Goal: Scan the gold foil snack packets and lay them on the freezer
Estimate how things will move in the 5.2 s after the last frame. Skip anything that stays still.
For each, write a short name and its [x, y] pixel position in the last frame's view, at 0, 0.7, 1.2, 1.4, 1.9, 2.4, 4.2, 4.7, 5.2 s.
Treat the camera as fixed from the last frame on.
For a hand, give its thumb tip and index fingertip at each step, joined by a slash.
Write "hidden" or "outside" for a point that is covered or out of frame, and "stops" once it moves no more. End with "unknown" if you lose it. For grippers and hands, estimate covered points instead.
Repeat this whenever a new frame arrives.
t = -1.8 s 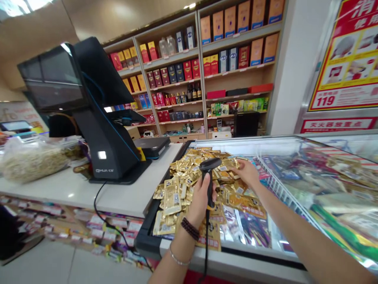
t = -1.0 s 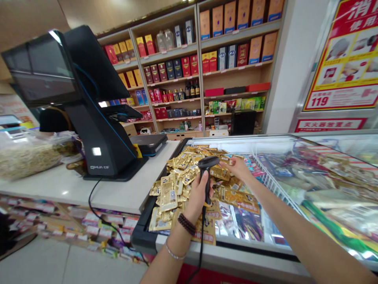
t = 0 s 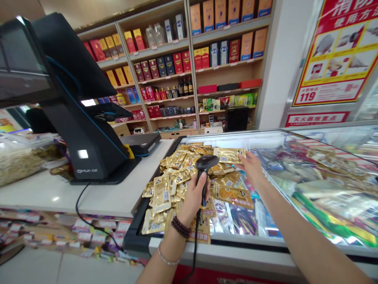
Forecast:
black handheld barcode scanner: [206, 167] [206, 168] [207, 168] [207, 168] [211, 168] [212, 169] [200, 166] stops
left hand: [209, 170]/[206, 183] [210, 171]/[207, 183] [212, 172]/[208, 184] [212, 172]/[208, 184] [214, 174]/[211, 185] [218, 176]/[214, 181] [204, 169]/[203, 178] stops

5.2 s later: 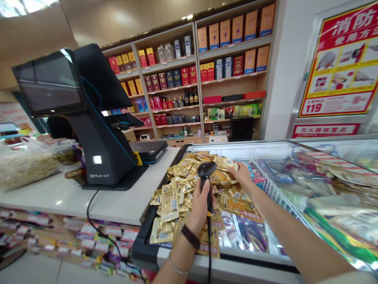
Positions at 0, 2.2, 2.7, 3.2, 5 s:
black handheld barcode scanner: [206, 174] [214, 179] [211, 177] [209, 177] [212, 178]
gold foil snack packet: [226, 164] [296, 161] hidden hidden hidden
gold foil snack packet: [243, 208] [243, 208] [243, 208] [243, 208] [236, 168]
left hand: [210, 178]/[209, 187] [219, 183]/[217, 187] [216, 181]/[214, 190] [215, 178]/[213, 186] [218, 180]/[214, 191]
right hand: [225, 166]/[231, 166] [303, 158]/[310, 163] unknown

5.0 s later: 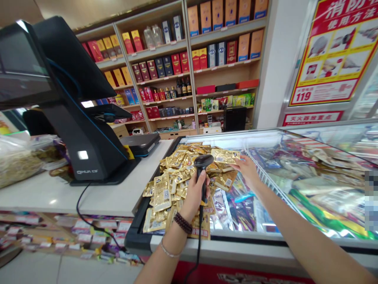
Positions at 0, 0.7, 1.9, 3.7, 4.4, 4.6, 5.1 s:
black handheld barcode scanner: [203, 166] [206, 168] [208, 168] [202, 165] [205, 167] [206, 167] [212, 169]
left hand: [208, 169]/[205, 179] [211, 171]/[208, 180] [212, 172]/[209, 181] [205, 168]/[204, 179] [210, 170]/[207, 180] [210, 170]/[207, 179] [215, 175]/[212, 183]

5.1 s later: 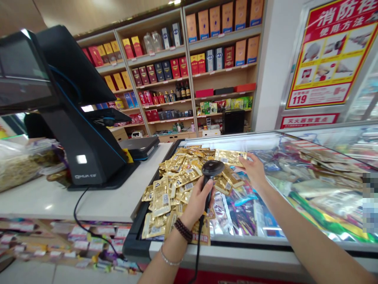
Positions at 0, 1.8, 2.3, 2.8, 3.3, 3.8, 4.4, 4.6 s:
black handheld barcode scanner: [211, 173] [207, 173] [203, 171] [196, 169] [200, 170] [204, 171] stops
gold foil snack packet: [231, 158] [324, 154] [312, 147] hidden hidden hidden hidden hidden
gold foil snack packet: hidden hidden hidden [220, 165] [234, 172] [232, 165] [223, 162] [221, 162]
left hand: [214, 178]/[211, 187] [211, 177]/[208, 186] [209, 174]/[207, 181] [200, 171]/[199, 178] [205, 173]/[202, 181] [209, 176]/[205, 183] stops
right hand: [235, 156]/[241, 155] [328, 154]/[334, 157] [315, 146]/[312, 148] [217, 170]/[220, 161] [232, 181]/[240, 172] [236, 160]/[236, 162] [225, 158]/[226, 159] [223, 160]/[224, 160]

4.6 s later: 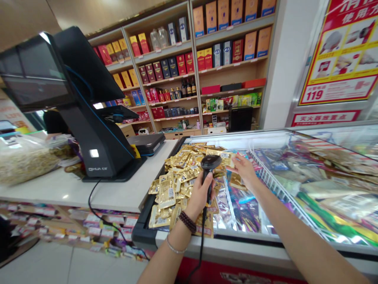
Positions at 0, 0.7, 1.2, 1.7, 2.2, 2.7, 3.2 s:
right hand: [229, 157]/[229, 157] [229, 155]/[231, 156] [230, 155]/[231, 155] [230, 155]/[231, 155] [236, 154]/[235, 153] stops

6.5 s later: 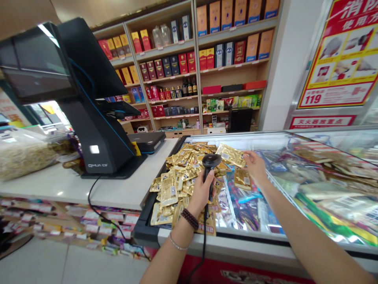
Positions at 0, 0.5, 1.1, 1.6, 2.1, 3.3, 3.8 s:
black handheld barcode scanner: [210, 166] [213, 166] [219, 168] [218, 168] [213, 165] [207, 163] [205, 164]
gold foil snack packet: [231, 155] [234, 154] [236, 156] [237, 156] [261, 153] hidden hidden
left hand: [217, 168]/[214, 175] [218, 169]/[215, 177] [223, 174]/[218, 181] [223, 173]/[218, 181] [218, 169]/[215, 177] [214, 166]/[211, 175] [211, 166]/[208, 175]
right hand: [241, 155]/[240, 153] [246, 153]/[242, 152] [248, 153]/[245, 152] [249, 152]/[246, 152] [273, 150]/[269, 153] unknown

